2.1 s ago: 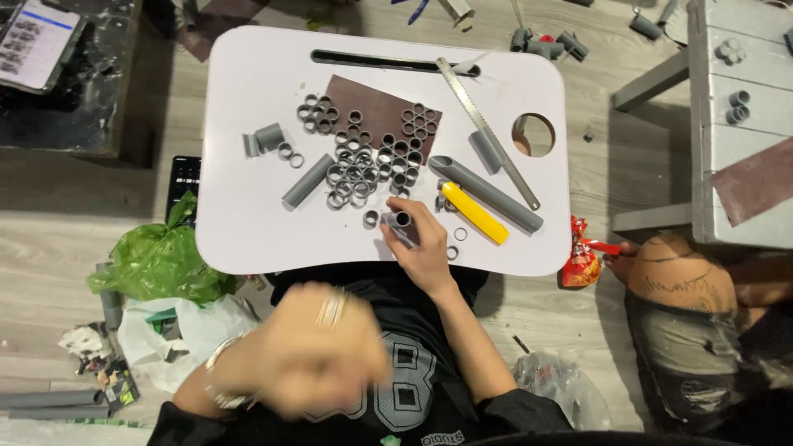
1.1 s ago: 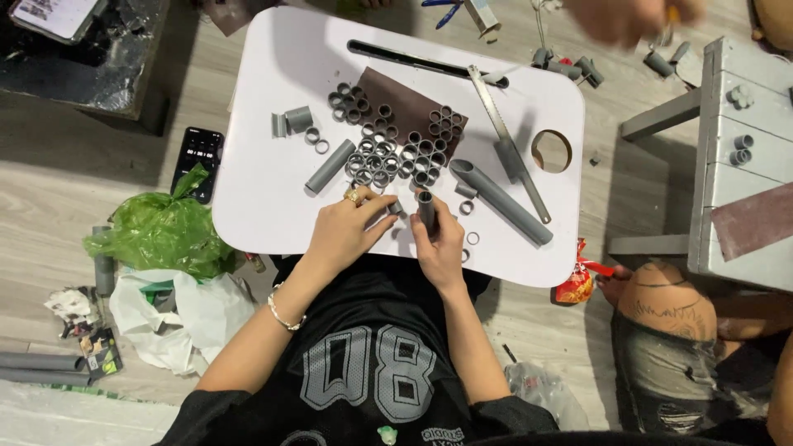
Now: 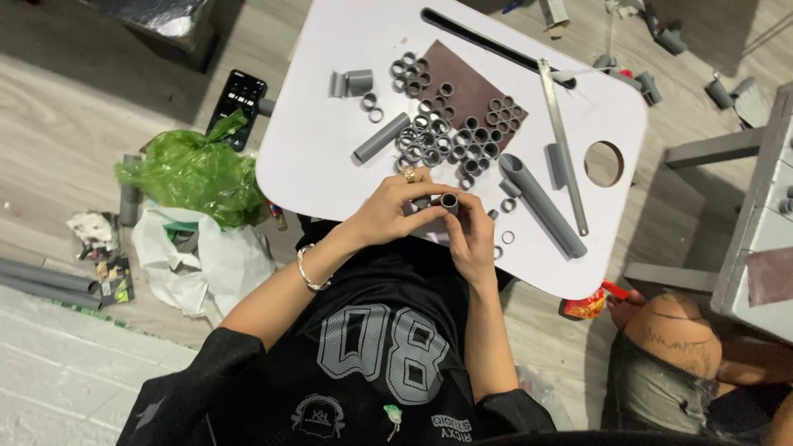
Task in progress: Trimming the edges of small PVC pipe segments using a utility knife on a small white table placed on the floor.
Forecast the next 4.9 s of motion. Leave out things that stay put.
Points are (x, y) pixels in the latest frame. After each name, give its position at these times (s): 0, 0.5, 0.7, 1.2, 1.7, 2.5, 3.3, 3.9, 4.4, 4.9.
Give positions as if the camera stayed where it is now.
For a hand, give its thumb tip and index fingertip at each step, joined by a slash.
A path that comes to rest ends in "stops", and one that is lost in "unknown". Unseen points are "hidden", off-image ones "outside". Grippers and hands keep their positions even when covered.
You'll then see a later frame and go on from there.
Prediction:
short grey PVC pipe: (450, 204) (460, 219) (464, 214) (455, 212) (451, 202) (458, 197) stops
small grey PVC ring: (423, 202) (444, 217) (444, 215) (444, 210) (441, 200) (449, 197) stops
left hand: (442, 214)/(451, 195) (456, 225)/(464, 208) (459, 225)/(467, 205) (458, 222)/(465, 206) (455, 215)/(459, 197) (449, 207)/(460, 197) (455, 202)/(467, 190) stops
right hand: (444, 214)/(443, 202) (467, 214)/(459, 200) (471, 210)/(473, 208) (465, 208)/(466, 208) (458, 207)/(458, 197) (456, 203)/(458, 193) (450, 207)/(459, 193) (444, 208)/(450, 193) stops

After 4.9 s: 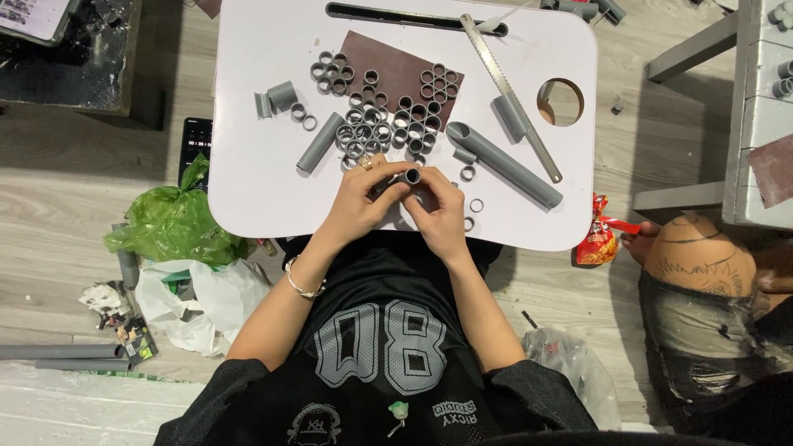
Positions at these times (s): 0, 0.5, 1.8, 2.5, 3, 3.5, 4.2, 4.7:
yellow utility knife: hidden hidden hidden hidden (479, 111) (479, 111) (516, 76) (506, 118)
small grey PVC ring: (399, 178) (399, 179) (397, 177) hidden hidden (453, 190) stops
right hand: (401, 191)/(403, 178) (401, 190)/(403, 178) (406, 189)/(406, 176) (402, 190)/(403, 174) (403, 192)/(404, 175) (454, 148)/(453, 123) (519, 75)/(557, 27) (518, 135)/(539, 103)

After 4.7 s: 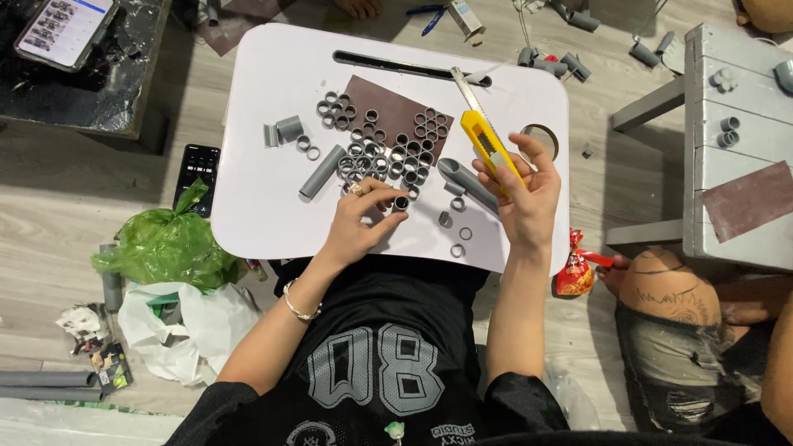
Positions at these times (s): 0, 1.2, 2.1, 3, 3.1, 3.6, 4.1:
yellow utility knife: (491, 154) (483, 191) (496, 176) (558, 168) (550, 167) (506, 178) (493, 173)
right hand: (501, 168)/(517, 142) (495, 199)/(496, 158) (498, 174)/(467, 204) (550, 174)/(549, 164) (543, 176)/(541, 169) (505, 181)/(486, 194) (495, 174)/(467, 188)

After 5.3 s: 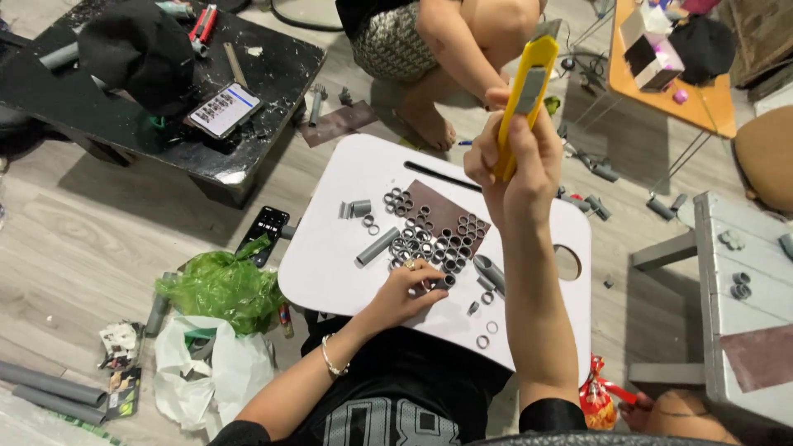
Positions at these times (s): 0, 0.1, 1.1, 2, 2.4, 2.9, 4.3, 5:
yellow utility knife: (525, 104) (531, 72) (559, 9) (528, 222) (489, 270) (464, 287) (442, 278) (443, 279)
short grey PVC pipe: (444, 282) (444, 285) (446, 283) (437, 275) (429, 259) (429, 262) (418, 263) (418, 265)
left hand: (446, 299)/(447, 283) (444, 300)/(448, 284) (446, 296)/(447, 283) (440, 288)/(438, 273) (432, 271)/(432, 259) (431, 269)/(432, 256) (432, 271)/(429, 249) (432, 271)/(428, 248)
right hand: (520, 119)/(491, 93) (522, 88)/(497, 61) (569, 16)/outside (524, 218)/(529, 208) (490, 278)/(475, 266) (454, 292)/(460, 279) (435, 281)/(439, 268) (434, 281)/(438, 268)

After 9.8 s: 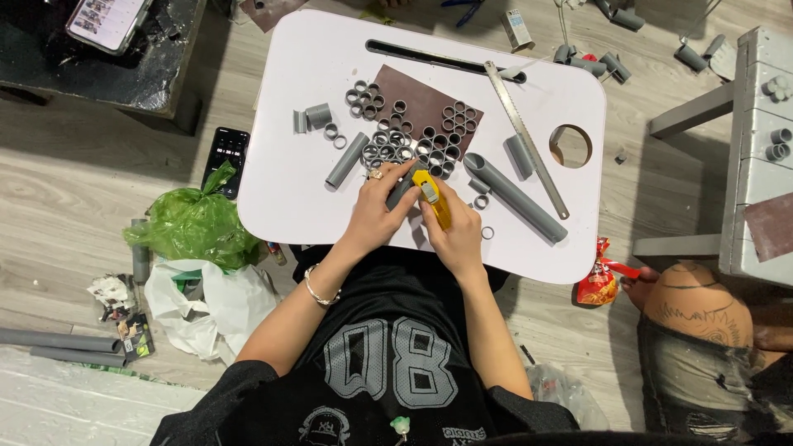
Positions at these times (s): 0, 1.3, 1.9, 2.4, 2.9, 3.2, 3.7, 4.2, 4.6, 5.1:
yellow utility knife: (431, 198) (437, 199) (436, 201) (436, 201) (444, 200) (445, 206) (443, 206) (447, 185) (435, 200) (440, 200)
short grey PVC pipe: (404, 185) (407, 183) (405, 184) (407, 185) (408, 188) (409, 189) (410, 189) (405, 187) (411, 194) (419, 202)
left hand: (419, 191)/(418, 163) (416, 188)/(414, 160) (410, 186)/(410, 160) (413, 190)/(411, 165) (418, 193)/(414, 166) (419, 193)/(415, 167) (419, 194)/(417, 168) (416, 192)/(413, 169) (423, 203)/(419, 174) (425, 211)/(420, 189)
right hand: (423, 204)/(430, 180) (427, 203)/(436, 180) (425, 205)/(434, 181) (425, 203)/(435, 180) (437, 199)/(436, 196) (440, 199)/(440, 222) (439, 201)/(443, 229) (441, 200)/(454, 170) (411, 210)/(427, 182) (414, 208)/(421, 189)

